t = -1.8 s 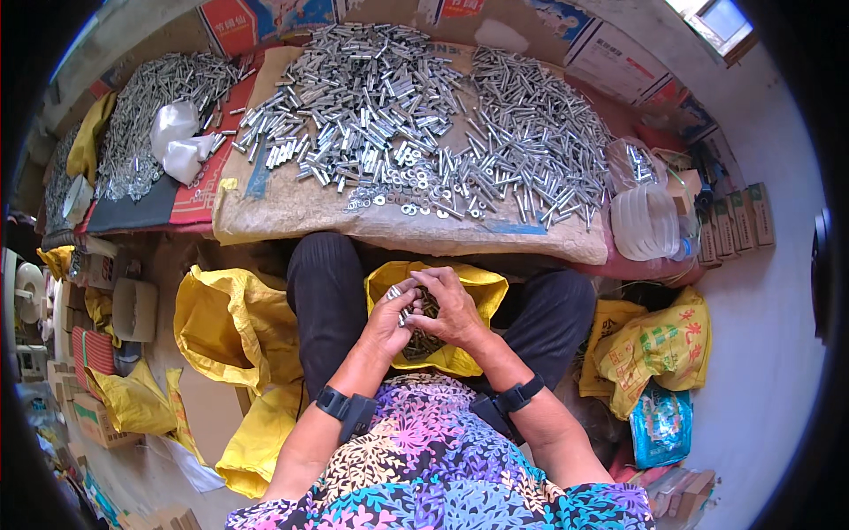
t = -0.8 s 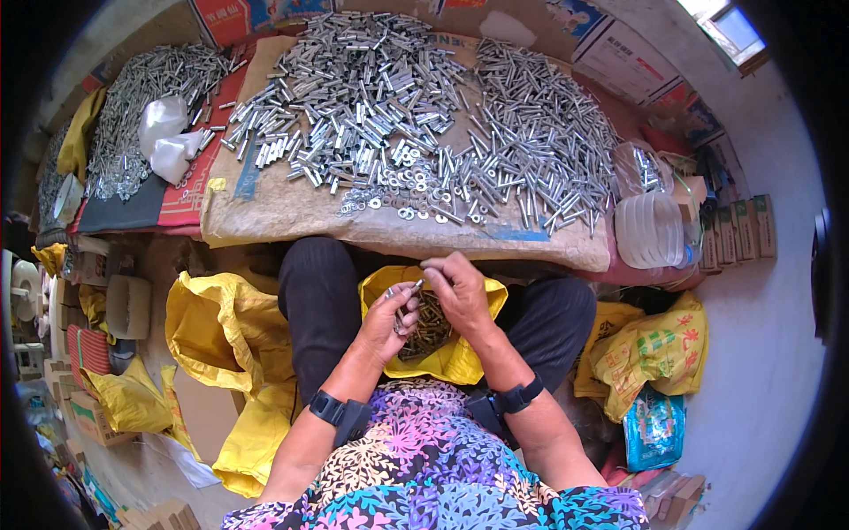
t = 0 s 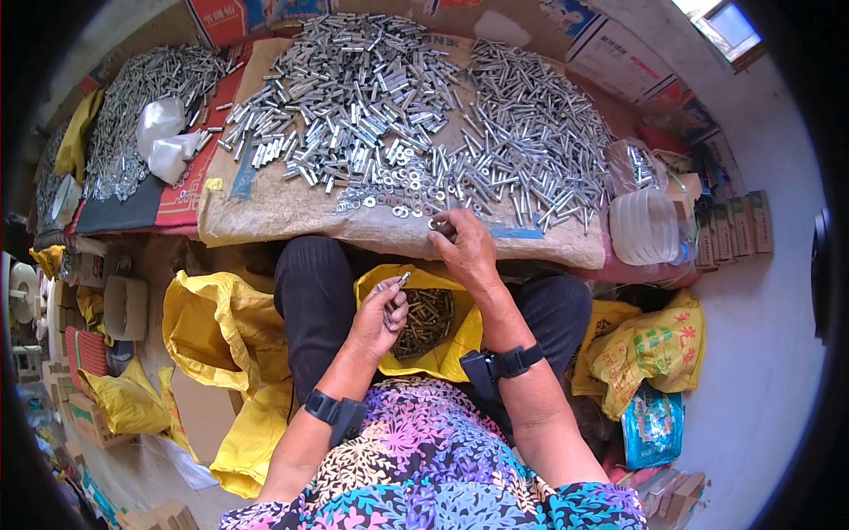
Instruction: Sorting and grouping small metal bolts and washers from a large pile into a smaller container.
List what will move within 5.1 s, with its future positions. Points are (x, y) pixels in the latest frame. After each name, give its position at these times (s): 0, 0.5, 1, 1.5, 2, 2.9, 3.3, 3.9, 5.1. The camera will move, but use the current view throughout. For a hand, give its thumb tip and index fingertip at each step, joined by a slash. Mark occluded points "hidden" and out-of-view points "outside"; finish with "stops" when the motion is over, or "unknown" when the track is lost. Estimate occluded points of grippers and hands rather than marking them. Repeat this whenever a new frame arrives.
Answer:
right hand: (434, 235)/(440, 227) (442, 227)/(443, 224) (452, 224)/(453, 224) (408, 275)/(410, 272) (403, 286)/(406, 281) (389, 218)/(389, 210) (388, 212)/(391, 203) (388, 207)/(395, 200) (415, 261)/(417, 258)

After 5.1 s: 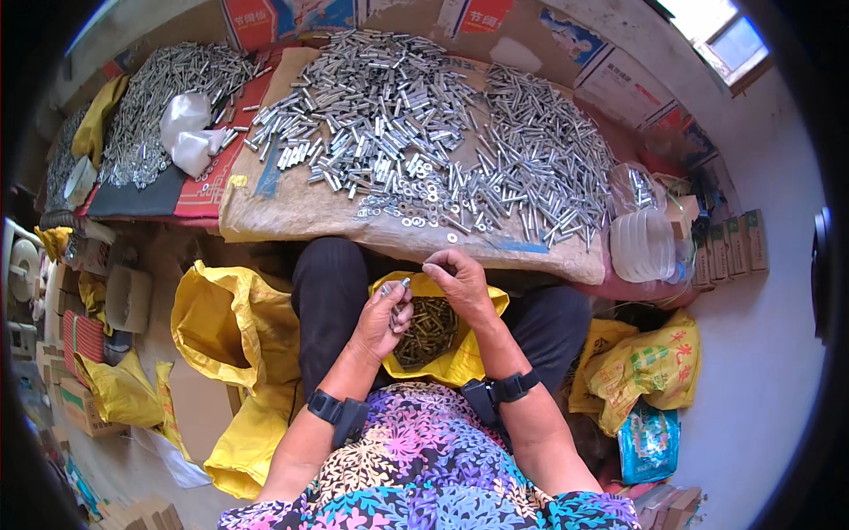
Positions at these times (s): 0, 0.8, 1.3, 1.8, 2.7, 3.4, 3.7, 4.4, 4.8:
bunch of silver sleeve anchor bolts: (397, 302) (404, 315) (407, 309) (407, 311) (406, 315) (410, 320) (429, 325) (416, 316) (408, 316)
left hand: (399, 286)/(400, 289) (410, 295)/(412, 299) (410, 296)/(410, 296) (409, 296)/(411, 299) (408, 296)/(410, 302) (417, 300)/(416, 309) (444, 313)/(443, 322) (424, 303)/(429, 308) (423, 309)/(426, 311)
right hand: (427, 268)/(429, 266) (424, 293)/(424, 289) (490, 238)/(489, 228) (493, 238)/(494, 232) (426, 298)/(419, 288) (428, 305)/(436, 301) (446, 275)/(438, 265) (461, 271)/(431, 254) (418, 309)/(412, 299)

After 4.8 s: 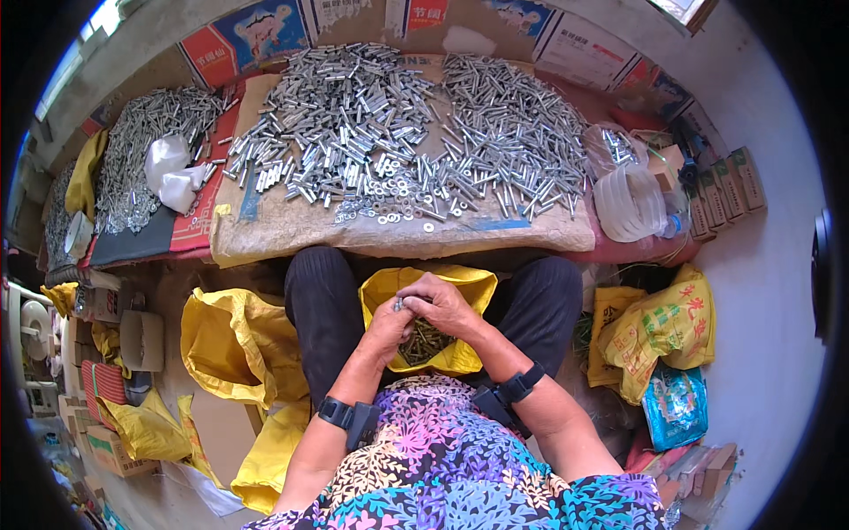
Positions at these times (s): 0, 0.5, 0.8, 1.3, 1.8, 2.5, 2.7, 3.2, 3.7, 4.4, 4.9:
bunch of silver sleeve anchor bolts: (402, 311) (393, 301) (389, 299) (388, 302) (378, 291) (381, 293) (385, 294) (393, 302) (396, 298) (392, 305) (397, 307)
left hand: (415, 302)/(419, 304) (392, 288)/(399, 284) (388, 286)/(392, 283) (385, 281)/(392, 280) (375, 276)/(380, 275) (377, 279)/(384, 278) (382, 278)/(388, 281) (389, 283)/(395, 287) (394, 284)/(397, 288) (391, 284)/(395, 287) (398, 288)/(400, 294)
right hand: (410, 303)/(403, 294) (430, 258)/(430, 253) (435, 230)/(438, 226) (399, 280)/(398, 272) (379, 218)/(381, 211) (398, 230)/(396, 225) (409, 255)/(407, 251) (403, 282)/(402, 276) (461, 222)/(467, 211) (408, 279)/(401, 271) (411, 286)/(411, 280)

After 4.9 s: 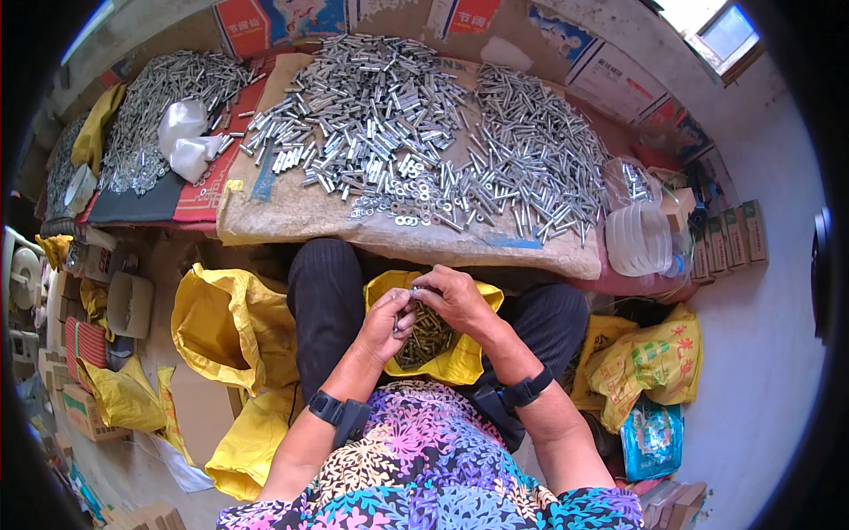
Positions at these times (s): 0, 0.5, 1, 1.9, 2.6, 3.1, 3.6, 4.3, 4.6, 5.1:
bunch of silver sleeve anchor bolts: (401, 310) (399, 308) (398, 305) (391, 279) (387, 278) (383, 278) (392, 280) (399, 283) (395, 289) (398, 292)
left hand: (404, 291)/(406, 298) (426, 298)/(429, 302) (390, 278)/(412, 289) (388, 275)/(394, 272) (381, 272)/(389, 274) (379, 275)/(386, 275) (386, 278)/(394, 278) (393, 282)/(397, 285) stops
right hand: (419, 292)/(420, 286) (406, 274)/(396, 269) (407, 293)/(406, 288) (408, 225)/(411, 223) (395, 269)/(394, 262) (390, 219)/(395, 216) (408, 262)/(410, 260) (483, 227)/(486, 220) (476, 229)/(482, 225) (464, 232)/(466, 225)

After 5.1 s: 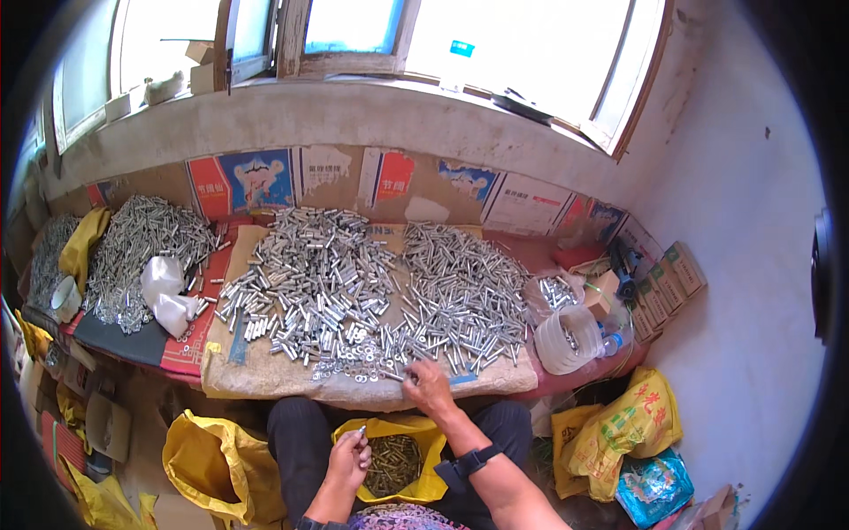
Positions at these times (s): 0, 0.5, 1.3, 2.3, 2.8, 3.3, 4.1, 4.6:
left hand: (356, 432)/(359, 435) (359, 434)/(364, 438) (362, 440)/(367, 449) (398, 446)/(402, 451) (368, 431)/(363, 419) (314, 409)/(322, 399) unknown
right hand: (408, 379)/(408, 372) (371, 432)/(364, 424) (381, 442)/(366, 436) (383, 420)/(375, 409) (395, 401)/(401, 382) (427, 362)/(428, 344) (403, 343)/(388, 334) (386, 340)/(384, 338)

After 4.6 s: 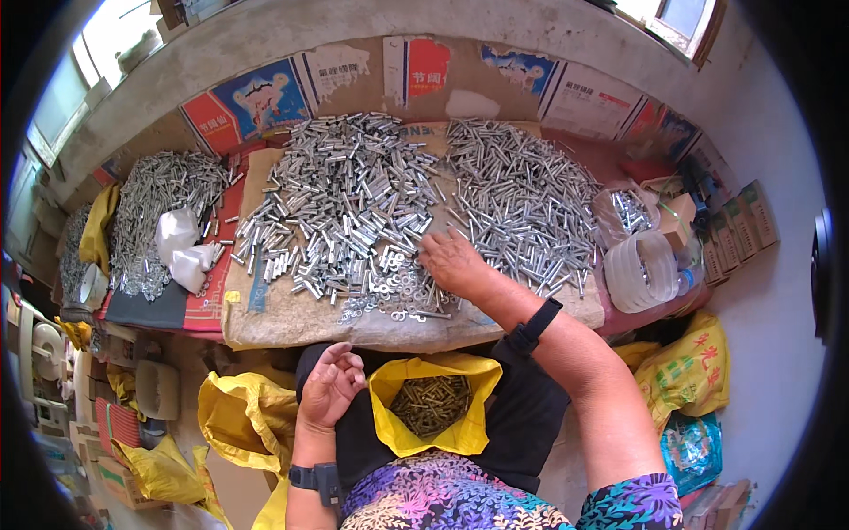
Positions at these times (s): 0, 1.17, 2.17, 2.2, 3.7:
left hand: (332, 368)/(347, 345) (339, 363)/(349, 341) (361, 356)/(372, 336) (360, 356)/(371, 337) (369, 289)/(352, 290)
right hand: (430, 264)/(428, 260) (432, 306)/(450, 288) (450, 278)/(456, 269) (449, 278)/(454, 269) (429, 273)/(429, 284)

